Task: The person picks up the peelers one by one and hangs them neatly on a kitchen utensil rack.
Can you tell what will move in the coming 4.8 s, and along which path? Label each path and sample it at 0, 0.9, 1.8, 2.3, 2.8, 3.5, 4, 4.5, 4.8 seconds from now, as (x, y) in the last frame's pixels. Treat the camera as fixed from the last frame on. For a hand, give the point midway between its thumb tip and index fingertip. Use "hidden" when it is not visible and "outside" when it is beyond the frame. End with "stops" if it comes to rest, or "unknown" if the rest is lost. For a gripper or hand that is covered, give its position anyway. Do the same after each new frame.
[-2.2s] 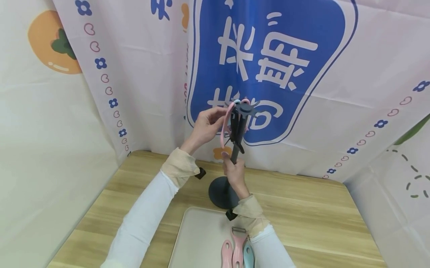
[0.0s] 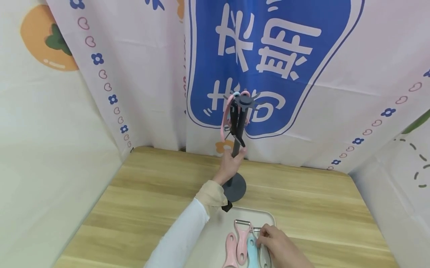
grey-white peeler: (264, 252) (262, 233) (271, 154) (269, 124) (265, 110) (261, 108) (257, 109) (255, 112) (254, 112)
right hand: (253, 248) (261, 228) (265, 154) (265, 125) (264, 109) (260, 107) (255, 109) (252, 113) (251, 115)

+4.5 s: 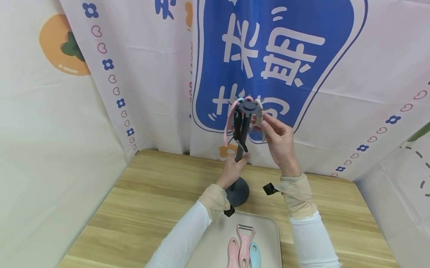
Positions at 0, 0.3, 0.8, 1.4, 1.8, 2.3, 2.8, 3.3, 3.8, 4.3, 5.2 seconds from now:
light blue peeler: (255, 258) (255, 258) (255, 258) (255, 258) (255, 258) (255, 256) (255, 256) (260, 240) (268, 216) (275, 179) (279, 137)
right hand: (256, 118) (255, 119) (262, 130) (245, 209) (243, 254) (246, 259) (248, 258) (252, 243) (261, 217) (269, 179) (275, 136)

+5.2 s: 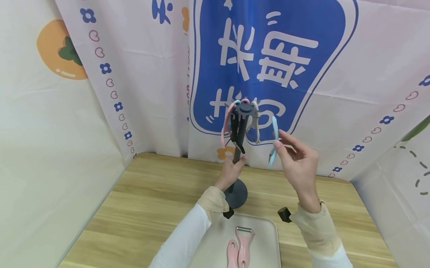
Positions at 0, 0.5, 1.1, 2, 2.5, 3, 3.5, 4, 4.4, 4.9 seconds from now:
light blue peeler: (275, 138) (273, 126) (266, 125) (261, 124) stops
right hand: (272, 137) (269, 123) (262, 124) (258, 126) (258, 126) (260, 131) (253, 171) (242, 217) (233, 249) (238, 246)

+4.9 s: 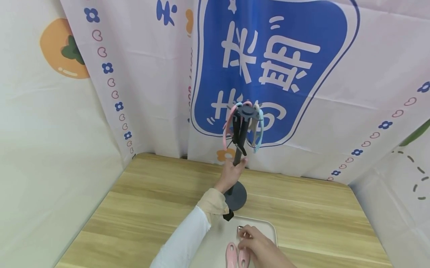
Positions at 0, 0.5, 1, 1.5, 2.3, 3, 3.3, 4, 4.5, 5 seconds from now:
pink wide-head peeler: (244, 252) (242, 253) (241, 248) (239, 227) (260, 182) (264, 148) (265, 137) (259, 132) (256, 132) (255, 133)
right hand: (238, 249) (237, 245) (238, 241) (236, 228) (254, 180) (259, 149) (260, 139) (254, 134) (251, 135) (251, 137)

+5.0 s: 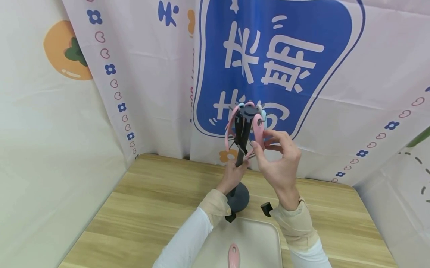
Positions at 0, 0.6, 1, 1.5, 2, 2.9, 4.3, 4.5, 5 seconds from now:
pink peeler: (234, 258) (234, 258) (234, 258) (234, 258) (232, 257) (231, 254) (248, 187) (250, 176) (247, 149)
right hand: (253, 138) (252, 156) (237, 197) (228, 250) (224, 265) (229, 262) (240, 188) (243, 177) (245, 152)

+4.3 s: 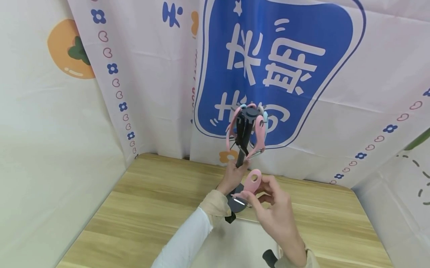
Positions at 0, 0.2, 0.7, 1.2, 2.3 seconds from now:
pink peeler: (249, 187) (252, 176) (249, 150) (245, 138) hidden
left hand: (239, 168) (240, 168) (244, 165) (246, 158) unknown
right hand: (241, 188) (244, 177) (246, 152) (247, 139) unknown

